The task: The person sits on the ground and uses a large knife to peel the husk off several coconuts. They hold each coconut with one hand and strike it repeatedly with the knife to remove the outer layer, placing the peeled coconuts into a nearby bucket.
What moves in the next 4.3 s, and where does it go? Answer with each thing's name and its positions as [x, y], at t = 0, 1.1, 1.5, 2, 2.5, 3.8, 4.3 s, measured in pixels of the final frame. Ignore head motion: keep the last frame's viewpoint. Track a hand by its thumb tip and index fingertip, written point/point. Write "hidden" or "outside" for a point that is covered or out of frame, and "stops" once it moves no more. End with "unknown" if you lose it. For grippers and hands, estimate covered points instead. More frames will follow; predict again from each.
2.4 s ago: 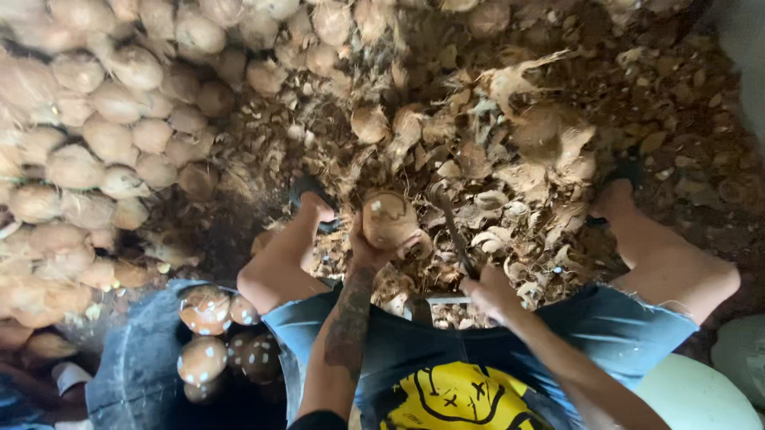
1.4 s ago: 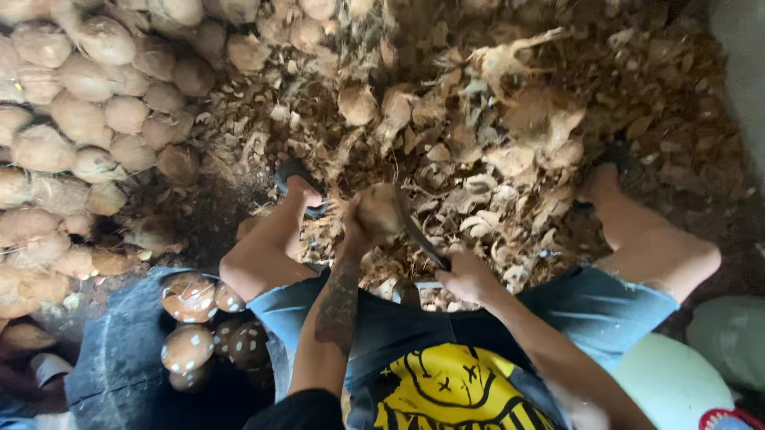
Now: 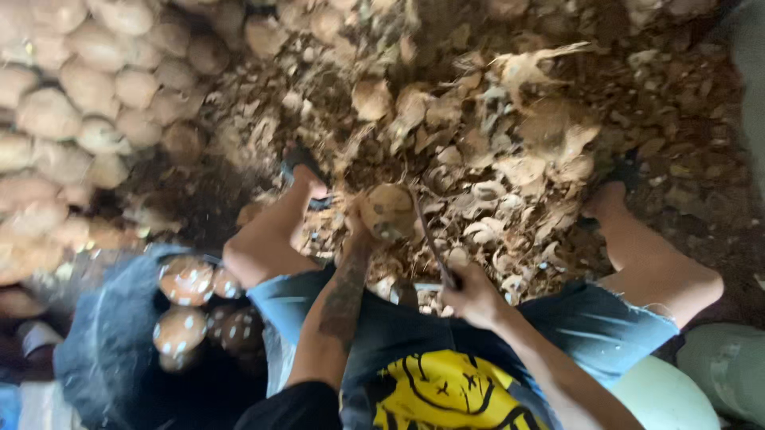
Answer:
brown coconut with white nicks: [388, 211] [380, 190] [386, 197] [396, 201] [390, 205] [386, 200] [384, 202]
large knife: [429, 241] [453, 227] [454, 246] [456, 271] [553, 355] hidden [426, 238]
left hand: [372, 176]/[393, 179] [359, 182]/[377, 170] [354, 185]/[377, 179] [386, 178]/[387, 204] [369, 184]/[381, 192] [360, 184]/[384, 182] [360, 182]/[389, 186]
right hand: [448, 300]/[451, 303] [443, 271]/[450, 290] [433, 283]/[438, 284] [441, 273]/[443, 276] [446, 276]/[455, 275] [435, 282]/[442, 292] [435, 279]/[438, 272]

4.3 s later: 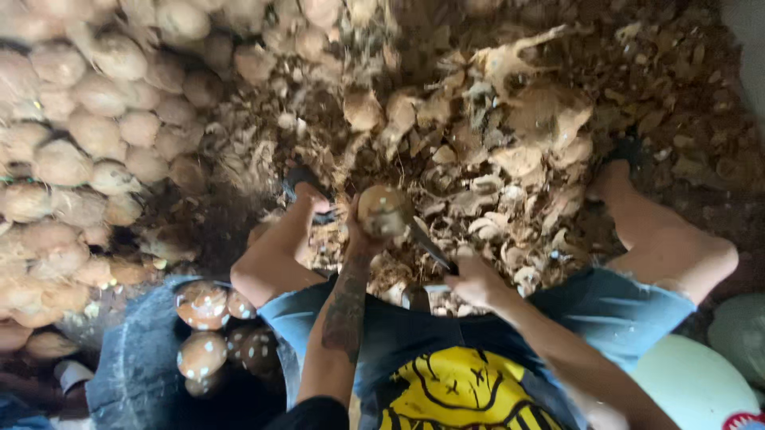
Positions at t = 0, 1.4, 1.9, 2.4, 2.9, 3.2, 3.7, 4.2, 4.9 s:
brown coconut with white nicks: [384, 211] [385, 211] [385, 212] [383, 209] [386, 210] [389, 219] [395, 222] [386, 214] [390, 217]
large knife: [428, 242] [468, 220] [445, 250] [458, 256] [471, 262] [469, 198] [450, 241] [453, 248] [458, 257]
right hand: [442, 282]/[445, 275] [462, 260]/[468, 280] [455, 291]/[460, 294] [437, 286]/[446, 296] [443, 272]/[449, 285] [467, 260]/[463, 277] [456, 283]/[465, 289] [449, 285]/[455, 293] [455, 287]/[464, 293]

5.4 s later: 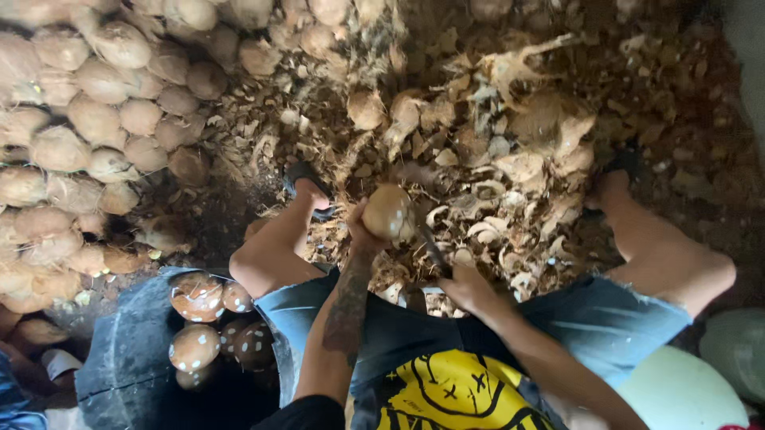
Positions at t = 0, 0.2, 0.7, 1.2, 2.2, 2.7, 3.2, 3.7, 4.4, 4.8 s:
large knife: [432, 246] [454, 232] [455, 259] [430, 247] [568, 291] [476, 209] [433, 240] [483, 209] [434, 236] [449, 221]
left hand: [363, 199]/[383, 193] [358, 200]/[383, 193] [369, 201]/[387, 195] [367, 196]/[386, 193] [363, 200]/[387, 199] [377, 199]/[400, 200] [383, 202]/[403, 202] [359, 199]/[395, 187] [376, 189]/[389, 197] [340, 189]/[375, 188]
right hand: [444, 291]/[449, 294] [452, 277]/[467, 295] [453, 285]/[461, 299] [452, 292]/[453, 290] [461, 283]/[471, 286] [453, 263]/[458, 270] [465, 283]/[466, 289] [444, 306]/[454, 302] [458, 287]/[456, 270] [466, 276]/[469, 259]

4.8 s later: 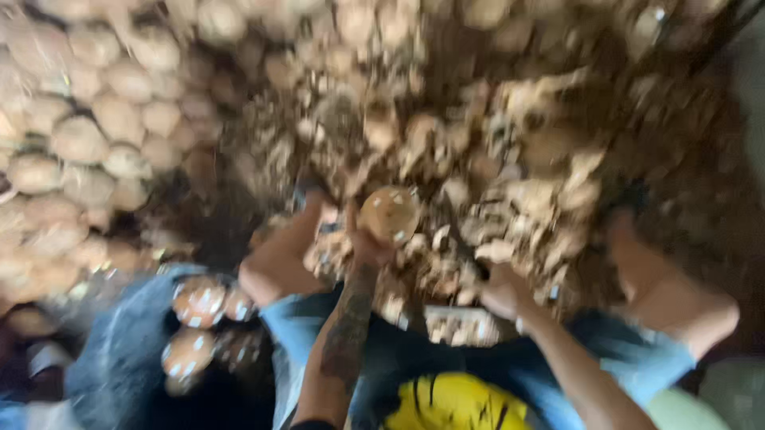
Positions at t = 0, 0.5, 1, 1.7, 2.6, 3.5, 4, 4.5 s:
brown coconut with white nicks: [390, 215] [406, 228] [402, 230] [403, 227] [395, 229] [401, 216] [407, 223] [406, 229]
large knife: [459, 239] [482, 295] [432, 260] [465, 241] [551, 278] [477, 219] [469, 268] [419, 265]
left hand: [357, 197]/[389, 199] [384, 200]/[408, 207] [386, 213]/[403, 212] [382, 208]/[400, 210] [363, 211]/[394, 209] [355, 206]/[400, 199] [384, 203]/[402, 207] [389, 206]/[406, 219]
right hand: [473, 294]/[476, 278] [457, 279]/[458, 280] [452, 299]/[457, 303] [466, 299]/[471, 301] [532, 269]/[515, 270] [472, 280]/[476, 283] [462, 300]/[462, 297] [455, 312]/[450, 295]

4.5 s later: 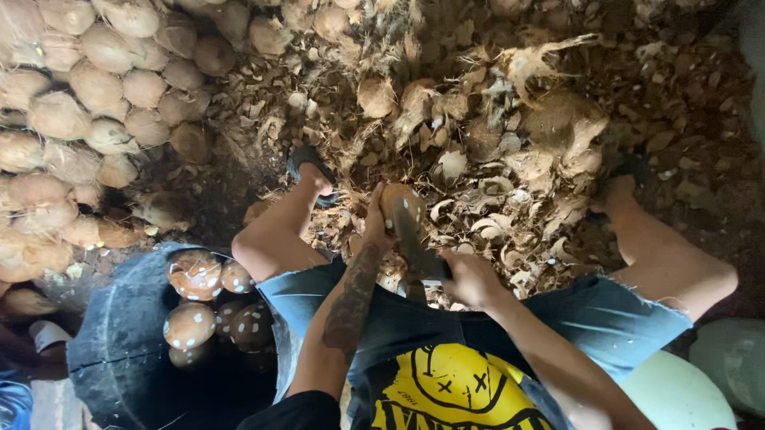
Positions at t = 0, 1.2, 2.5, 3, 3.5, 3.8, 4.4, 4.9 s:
large knife: [414, 245] [423, 236] [451, 218] [459, 219] [445, 240] [463, 311] [462, 307] [508, 250]
left hand: [383, 184]/[401, 199] [381, 183]/[403, 190] [380, 181]/[404, 182] [373, 184]/[404, 179] [392, 184]/[409, 189] [391, 186]/[411, 195] [375, 188]/[397, 195] [373, 184]/[397, 193]
right hand: [450, 291]/[445, 274] [441, 287]/[445, 281] [453, 279]/[456, 271] [460, 279]/[468, 280] [458, 294]/[462, 291] [453, 299]/[457, 301] [453, 286]/[455, 278] [469, 276]/[474, 295]

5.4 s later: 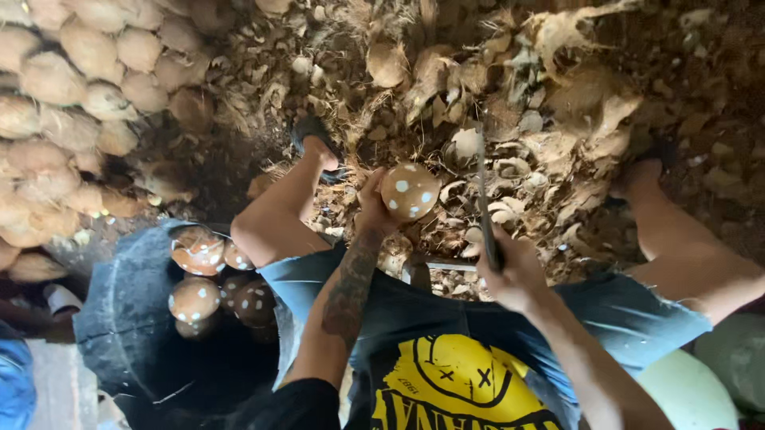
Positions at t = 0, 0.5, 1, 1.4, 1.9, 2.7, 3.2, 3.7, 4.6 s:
large knife: [485, 203] [479, 209] [445, 230] [511, 227] [489, 258] [437, 221] [466, 269] [473, 265] [464, 230]
right hand: [480, 263]/[477, 267] [477, 266]/[477, 270] [458, 282]/[458, 264] [482, 273]/[486, 291] [468, 293]/[473, 305] [463, 274]/[464, 269] [465, 272]/[468, 274] [469, 270]/[467, 274] [461, 270]/[463, 263]

